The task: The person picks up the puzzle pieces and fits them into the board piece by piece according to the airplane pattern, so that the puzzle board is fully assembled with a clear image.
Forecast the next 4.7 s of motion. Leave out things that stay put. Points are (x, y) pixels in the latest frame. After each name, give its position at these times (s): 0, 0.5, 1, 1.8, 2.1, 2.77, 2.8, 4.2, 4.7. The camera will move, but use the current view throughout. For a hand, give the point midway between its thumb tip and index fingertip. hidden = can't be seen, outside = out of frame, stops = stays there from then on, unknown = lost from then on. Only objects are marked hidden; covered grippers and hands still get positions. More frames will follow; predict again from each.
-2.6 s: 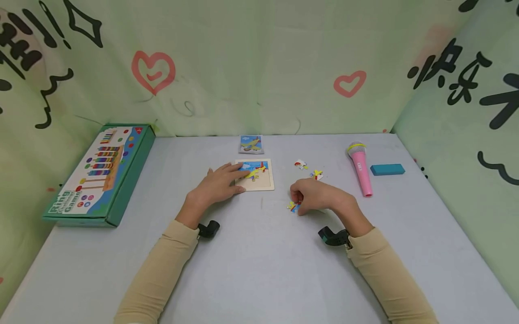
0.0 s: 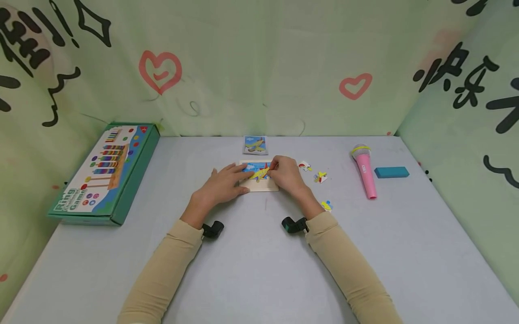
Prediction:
white puzzle piece with red airplane nose: (304, 166) (304, 166) (302, 166) (299, 167) (285, 172) (256, 182) (255, 183) (248, 183) (249, 184)
right hand: (276, 172) (280, 170) (310, 163) (307, 161) (289, 163) (260, 175) (259, 175) (256, 181) (268, 176)

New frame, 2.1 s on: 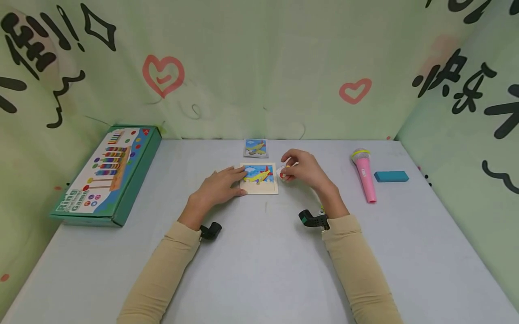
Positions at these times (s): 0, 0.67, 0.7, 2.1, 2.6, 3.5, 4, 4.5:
white puzzle piece with red airplane nose: (285, 175) (256, 185) (256, 185) (248, 186) stops
right hand: (289, 166) (260, 177) (259, 178) (256, 184) (268, 179) (324, 178) (317, 182) (315, 183)

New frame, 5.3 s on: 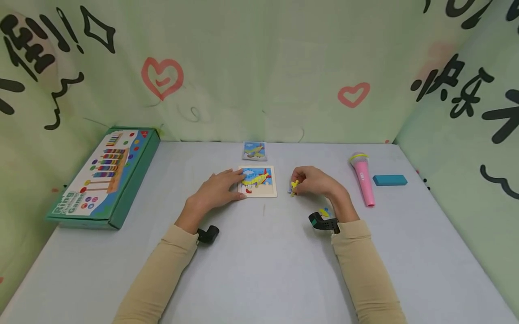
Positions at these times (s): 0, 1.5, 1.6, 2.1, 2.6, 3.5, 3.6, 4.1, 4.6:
yellow puzzle piece with airplane body: (294, 187) (259, 180) (260, 182) (261, 181) (258, 187) stops
right hand: (301, 187) (265, 180) (266, 181) (267, 178) (265, 182) (270, 181) (277, 177) (300, 185) (322, 210)

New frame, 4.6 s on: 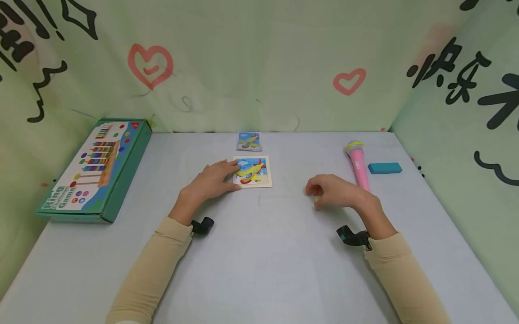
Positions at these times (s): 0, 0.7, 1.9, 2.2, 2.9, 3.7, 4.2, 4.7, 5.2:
white and blue puzzle piece with yellow wingtip: (318, 201) (321, 202) (302, 193) (303, 192) (287, 182) (269, 177) (262, 177) stops
right hand: (318, 200) (326, 205) (310, 193) (311, 194) (293, 181) (277, 172) (270, 174) (269, 176) unknown

